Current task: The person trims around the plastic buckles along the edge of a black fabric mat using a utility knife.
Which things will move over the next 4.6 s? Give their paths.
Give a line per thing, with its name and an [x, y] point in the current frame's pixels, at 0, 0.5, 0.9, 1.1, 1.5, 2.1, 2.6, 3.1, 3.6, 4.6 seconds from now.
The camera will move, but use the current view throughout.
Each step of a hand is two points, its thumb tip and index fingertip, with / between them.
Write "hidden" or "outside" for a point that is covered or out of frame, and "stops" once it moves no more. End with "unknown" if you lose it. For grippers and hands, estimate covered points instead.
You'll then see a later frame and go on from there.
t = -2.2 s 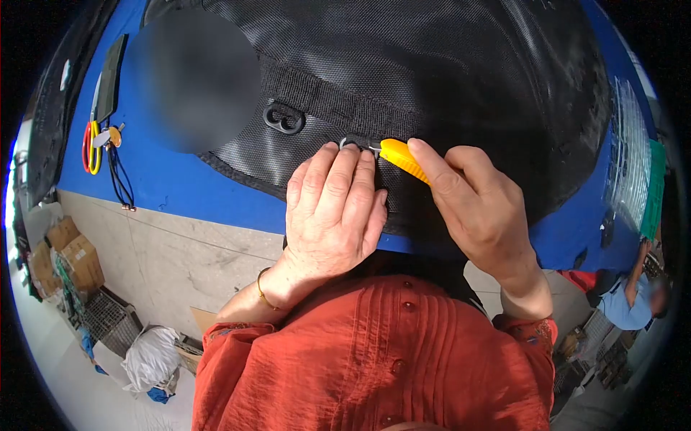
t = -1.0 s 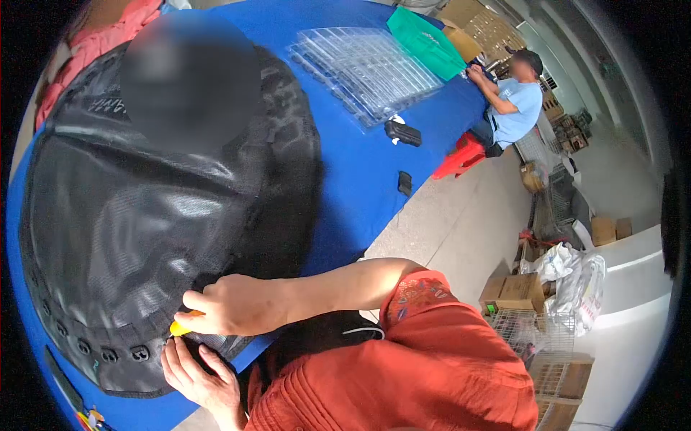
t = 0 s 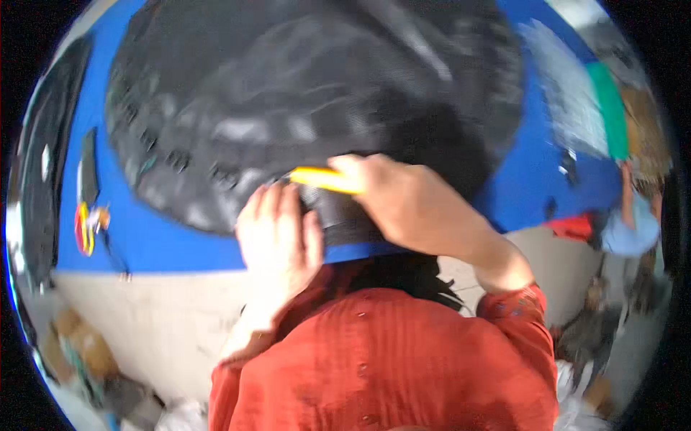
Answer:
yellow utility knife: [337, 181] [338, 176] [327, 182] [330, 182] [330, 181] [323, 185] [328, 186] [322, 188] [318, 187] [337, 187]
right hand: [364, 197]/[342, 164] [373, 186]/[342, 159] [362, 194]/[326, 167] [366, 192]/[333, 167] [365, 192]/[330, 164] [355, 201]/[322, 172] [364, 198]/[328, 171] [359, 200]/[321, 173] [357, 195]/[320, 172] [374, 200]/[339, 173]

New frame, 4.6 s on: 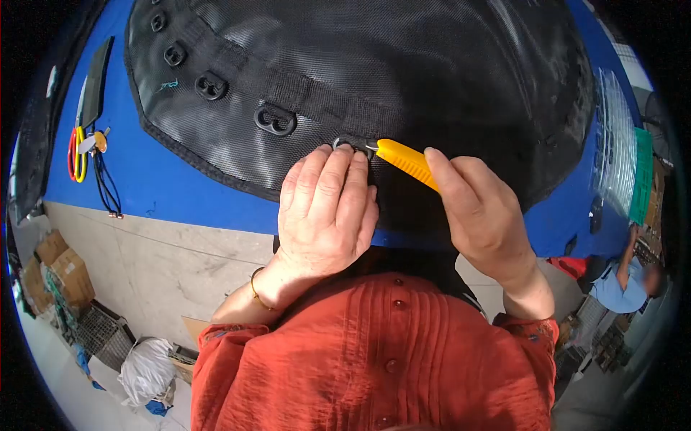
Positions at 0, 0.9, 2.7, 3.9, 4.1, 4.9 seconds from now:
yellow utility knife: [416, 165] [394, 157] [414, 162] [431, 169] [422, 169] [395, 153]
right hand: [447, 190]/[430, 152] [430, 182]/[407, 142] [444, 187]/[428, 148] [447, 194]/[440, 153] [447, 191]/[435, 154] [438, 176]/[411, 137]

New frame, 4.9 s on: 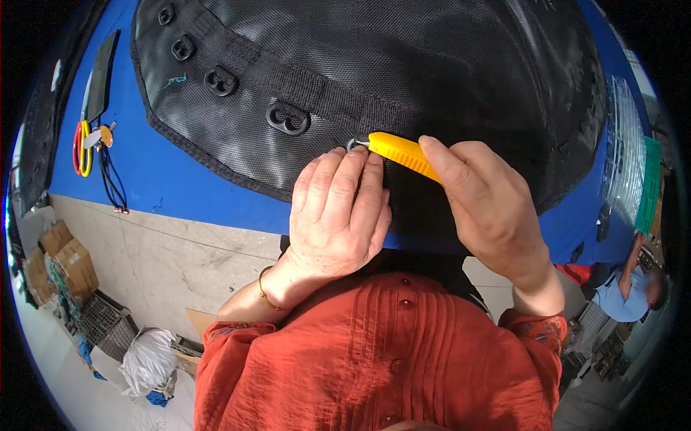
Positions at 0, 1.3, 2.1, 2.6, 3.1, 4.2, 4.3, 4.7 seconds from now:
yellow utility knife: [409, 155] [435, 173] [424, 167] [415, 170] [431, 177] [423, 172] stops
right hand: [451, 180]/[427, 140] [464, 197]/[453, 163] [453, 189]/[439, 156] [438, 198]/[431, 163] [444, 199]/[444, 165] [446, 198]/[438, 165] stops

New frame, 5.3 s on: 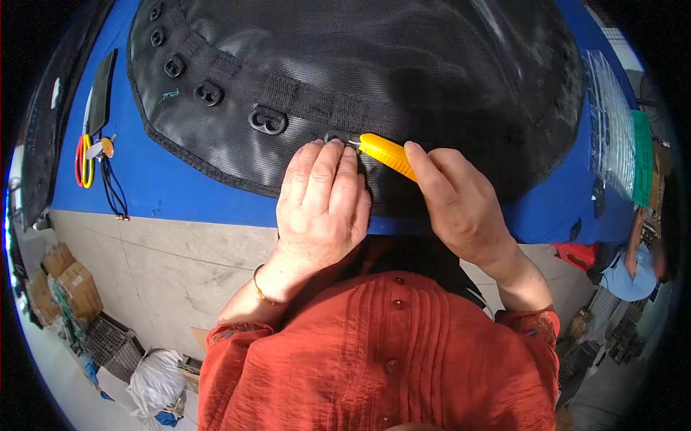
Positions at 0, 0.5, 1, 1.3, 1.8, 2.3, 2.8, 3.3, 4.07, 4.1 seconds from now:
right hand: [426, 181]/[407, 145] [423, 179]/[405, 145] [423, 175]/[398, 140] [421, 171]/[396, 140] [419, 175]/[395, 144] [422, 179]/[399, 147] [426, 185]/[414, 149] [420, 183]/[407, 148] [430, 168]/[399, 135] [430, 167]/[399, 134]

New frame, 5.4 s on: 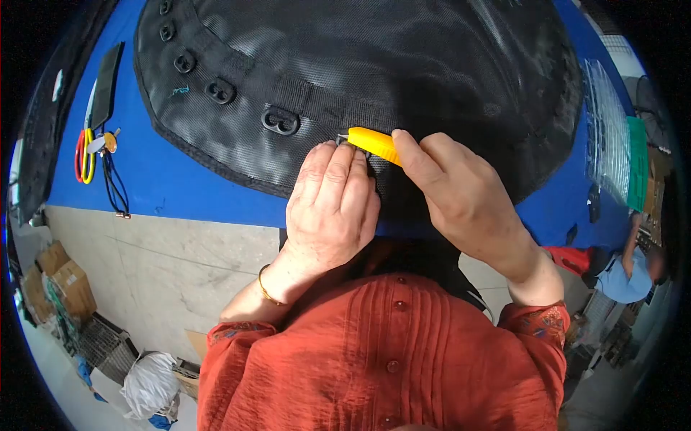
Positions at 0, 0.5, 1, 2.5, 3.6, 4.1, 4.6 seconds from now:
yellow utility knife: [385, 148] [417, 147] [423, 144] [397, 157] [404, 162] [444, 155] [490, 128]
left hand: [366, 184]/[362, 151] [364, 181]/[362, 151] [361, 179]/[358, 151] [361, 184]/[364, 151] [364, 182]/[361, 153] [365, 179]/[363, 153] [377, 186]/[377, 149]
right hand: [427, 172]/[398, 135] [423, 170]/[419, 138] [423, 172]/[423, 151] [422, 174]/[405, 138] [423, 181]/[414, 148] [437, 169]/[448, 139] [479, 142]/[482, 119]

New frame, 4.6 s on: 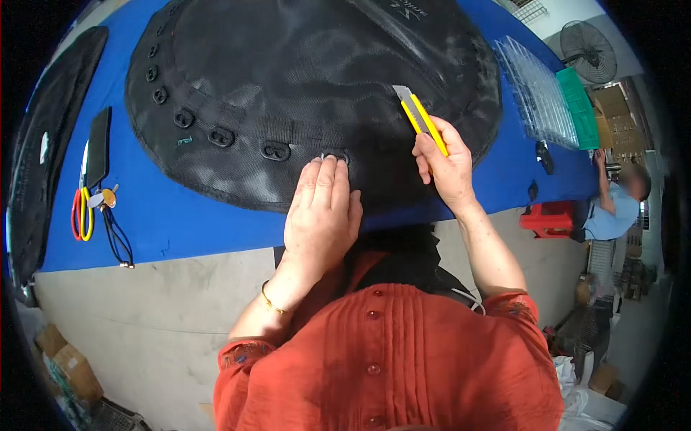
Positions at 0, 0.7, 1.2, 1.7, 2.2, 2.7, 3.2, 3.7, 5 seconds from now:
yellow utility knife: [423, 123] [424, 123] [412, 123] [379, 102] [397, 94] [408, 80] [406, 83] [404, 86] [368, 149]
left hand: [351, 193]/[342, 161] [357, 197]/[350, 161] [346, 199]/[338, 164] [342, 201]/[332, 166] [342, 199]/[336, 164] [393, 195]/[409, 177] [537, 268]/[574, 251] [344, 186]/[362, 153] [332, 186]/[331, 151]
right hand: [419, 136]/[416, 119] [423, 132]/[417, 121] [412, 133]/[402, 120] [382, 115]/[369, 96] [400, 105]/[382, 91] [417, 86]/[399, 81] [418, 84]/[395, 77] [413, 92]/[393, 82] [388, 153]/[371, 135]

